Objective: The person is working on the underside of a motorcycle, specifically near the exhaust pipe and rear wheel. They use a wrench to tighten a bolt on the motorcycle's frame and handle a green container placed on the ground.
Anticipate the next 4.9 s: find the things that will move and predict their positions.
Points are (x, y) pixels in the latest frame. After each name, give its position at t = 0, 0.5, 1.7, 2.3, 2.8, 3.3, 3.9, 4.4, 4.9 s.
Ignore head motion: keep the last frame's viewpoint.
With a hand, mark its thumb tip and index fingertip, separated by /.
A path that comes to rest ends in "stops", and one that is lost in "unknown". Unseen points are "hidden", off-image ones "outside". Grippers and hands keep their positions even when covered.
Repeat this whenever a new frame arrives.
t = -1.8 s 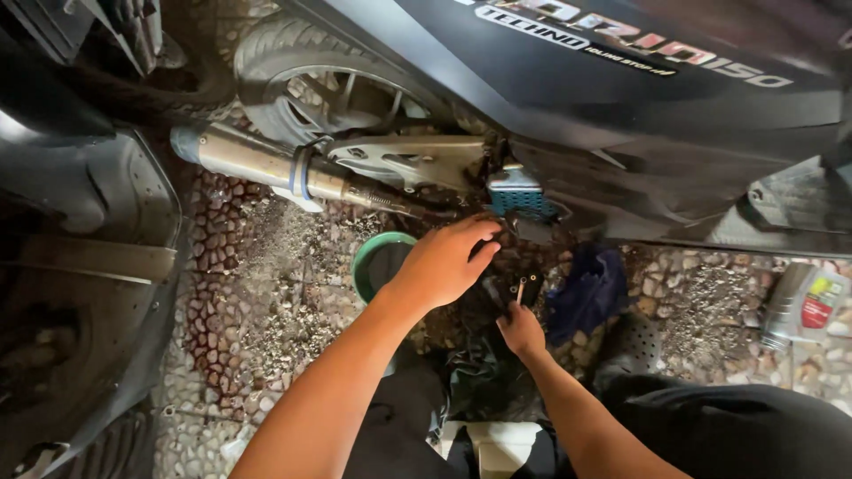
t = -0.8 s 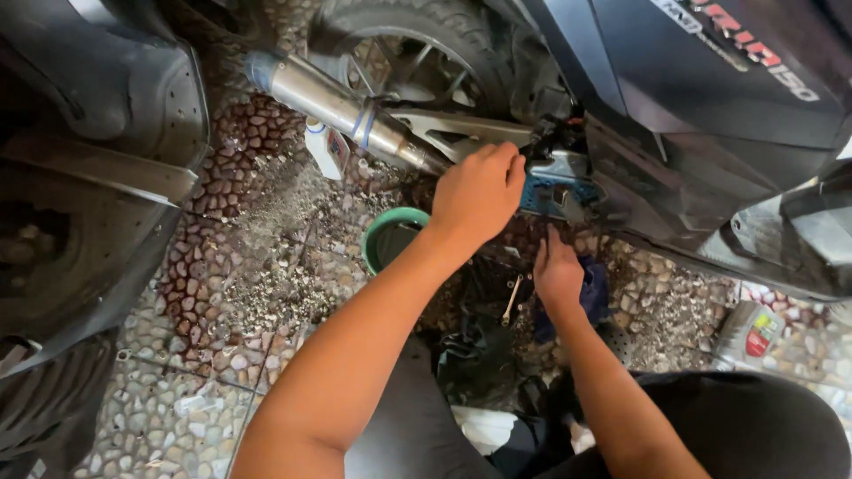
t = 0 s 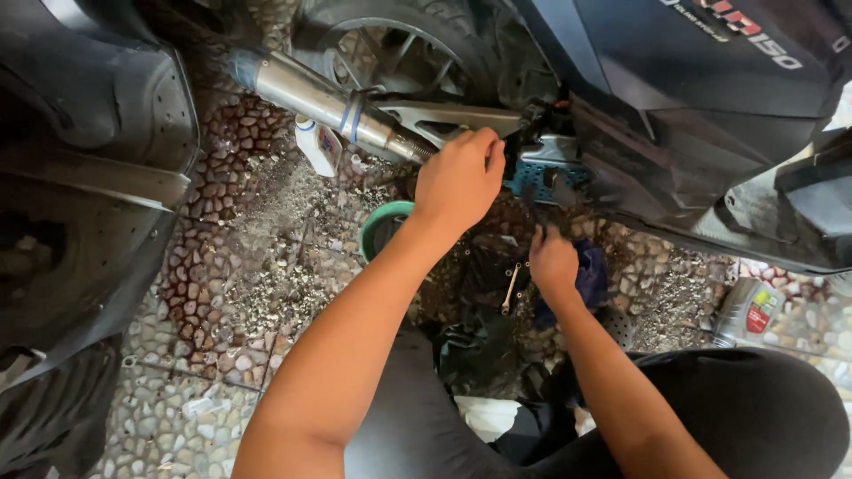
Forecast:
dark-handled brush: (535, 213) (528, 214) (537, 213) (529, 225) (515, 238) (509, 221) (528, 226) (543, 233) (529, 221)
right hand: (537, 228)/(544, 229) (533, 225)/(535, 230) (532, 219)/(534, 224) (527, 228)/(532, 226) (511, 242)/(497, 252) (506, 221)/(501, 230) (524, 225)/(524, 230) (540, 231)/(540, 236) (525, 226)/(525, 233)

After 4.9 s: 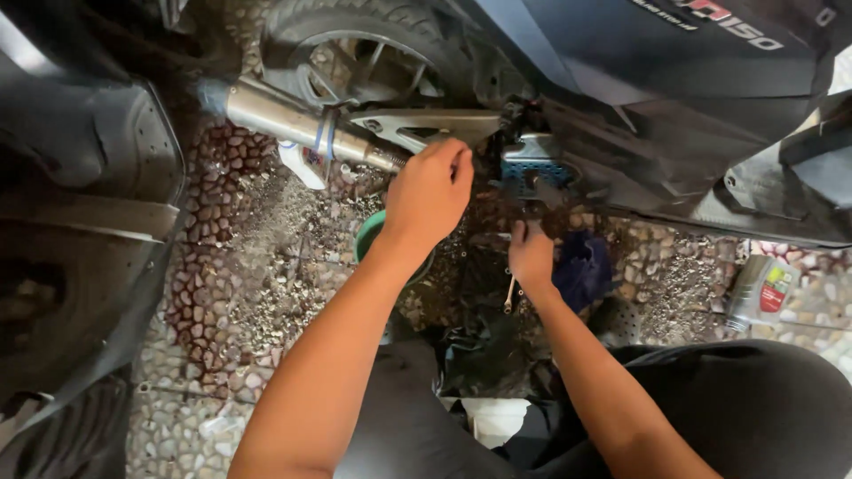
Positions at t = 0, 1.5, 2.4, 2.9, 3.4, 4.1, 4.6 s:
dark-handled brush: (523, 216) (525, 211) (541, 198) (536, 195) (550, 208) (557, 208) (556, 234)
right hand: (519, 221)/(521, 228) (518, 213)/(519, 224) (554, 212)/(551, 214) (544, 207)/(540, 213) (551, 215)/(551, 218) (559, 214)/(553, 219) (553, 227)/(550, 233)

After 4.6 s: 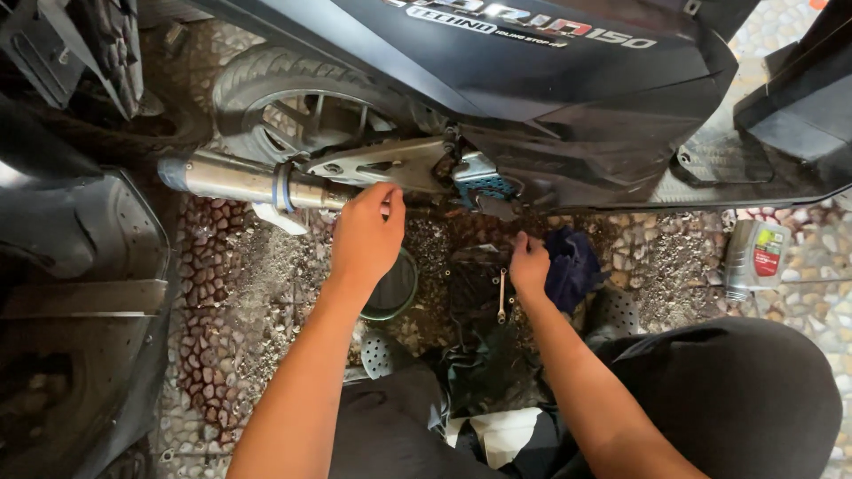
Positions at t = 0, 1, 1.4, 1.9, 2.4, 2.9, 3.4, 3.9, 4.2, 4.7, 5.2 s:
dark-handled brush: (527, 238) (491, 254) (478, 258) (463, 263) (449, 268) (522, 222) (498, 233) (522, 211) (497, 212) (494, 209) (505, 217)
right hand: (522, 232)/(522, 237) (486, 261)/(485, 261) (422, 291)/(418, 279) (427, 287)/(423, 271) (448, 281)/(450, 268) (516, 227)/(524, 216) (492, 235)/(488, 236) (514, 225)/(528, 208) (490, 244)/(495, 215) (507, 241)/(501, 212) (508, 225)/(510, 207)

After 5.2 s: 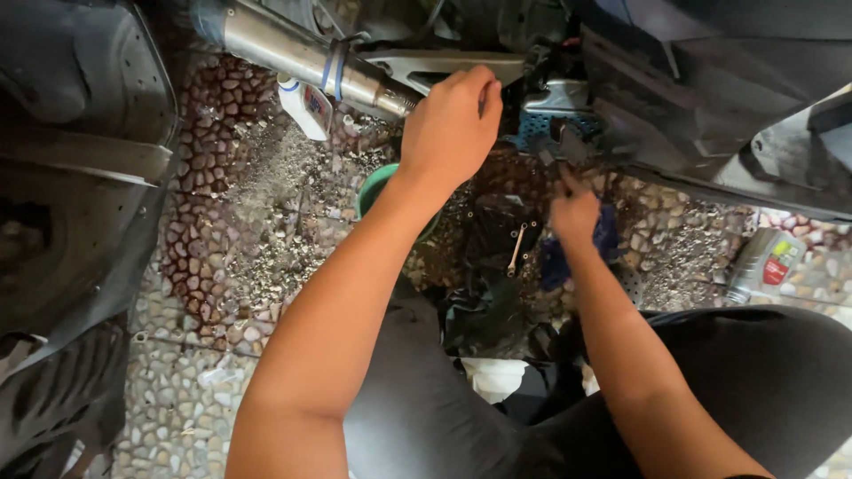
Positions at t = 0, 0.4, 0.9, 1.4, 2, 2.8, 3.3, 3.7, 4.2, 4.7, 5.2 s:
dark-handled brush: (556, 173) (583, 182) (482, 230) hidden hidden hidden hidden hidden hidden hidden hidden
left hand: (496, 85)/(486, 93) (488, 86)/(479, 97) (494, 86)/(489, 89) (491, 87)/(485, 94) (496, 89)/(488, 96) (501, 88)/(495, 95) (499, 90)/(493, 94) (502, 89)/(495, 91) (491, 95)/(486, 95) (457, 106)/(453, 106) (413, 112)/(411, 109)
right hand: (557, 182)/(564, 163) (571, 193)/(578, 181) (482, 232)/(485, 222) (452, 237)/(449, 230) (464, 235)/(458, 222) (449, 232)/(450, 224) (462, 233)/(464, 224) (466, 232)/(469, 222) (472, 232)/(475, 227) (475, 229)/(476, 218) (475, 225)/(476, 214)

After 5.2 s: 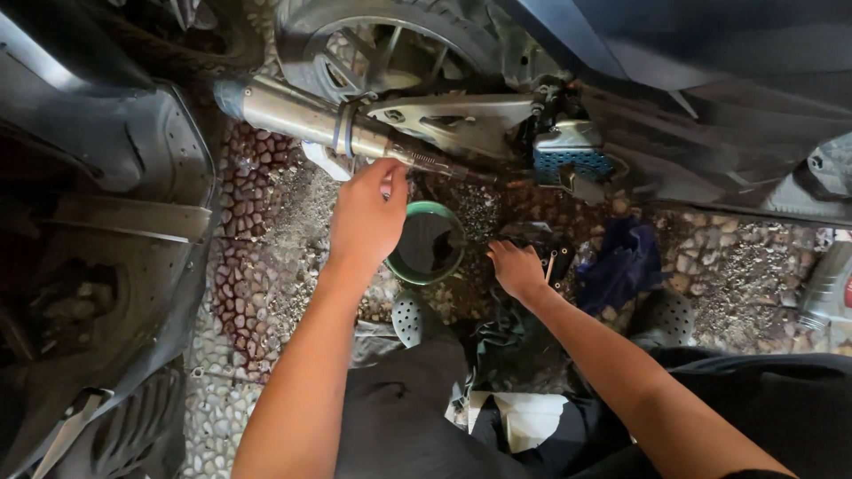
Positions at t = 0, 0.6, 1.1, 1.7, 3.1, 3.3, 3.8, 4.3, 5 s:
dark-handled brush: hidden (529, 239) (580, 224) (569, 205) (554, 225) (548, 211) (563, 196) (574, 191) (598, 214)
left hand: (401, 171)/(401, 165) (397, 166)/(398, 161) (402, 148)/(403, 146) (415, 148)/(415, 143) (467, 288)/(465, 263) (471, 294)/(472, 265) (386, 282)/(385, 252) (329, 270)/(324, 243) (296, 268)/(292, 243)
right hand: (491, 254)/(492, 242) (519, 250)/(527, 245) (573, 228)/(581, 224) (567, 214)/(570, 210) (551, 233)/(552, 231) (544, 223)/(548, 220) (567, 207)/(577, 197) (577, 205)/(586, 192) (592, 214)/(601, 208)

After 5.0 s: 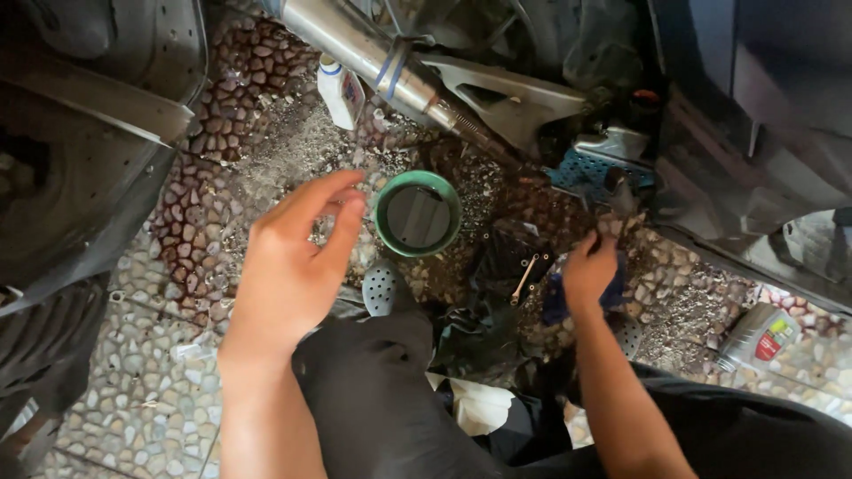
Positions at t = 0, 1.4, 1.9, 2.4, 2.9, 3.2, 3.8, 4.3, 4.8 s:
dark-handled brush: (594, 232) (567, 223) (571, 235) (569, 224) (570, 204) (621, 228) (583, 186) (574, 171) (558, 157)
left hand: (359, 204)/(356, 173) (306, 152)/(333, 150) (295, 147)/(320, 145) (305, 145)/(330, 143) (309, 142)/(333, 138) (305, 140)/(327, 139) (307, 135)/(332, 135) (317, 135)/(342, 134) (314, 130)/(340, 129)
right hand: (590, 230)/(597, 227) (563, 225)/(565, 227) (562, 237)/(567, 240) (567, 238)/(561, 241) (571, 223)/(570, 226) (620, 243)/(614, 248) (571, 207)/(553, 223) (566, 192)/(552, 211) (560, 182)/(545, 199)

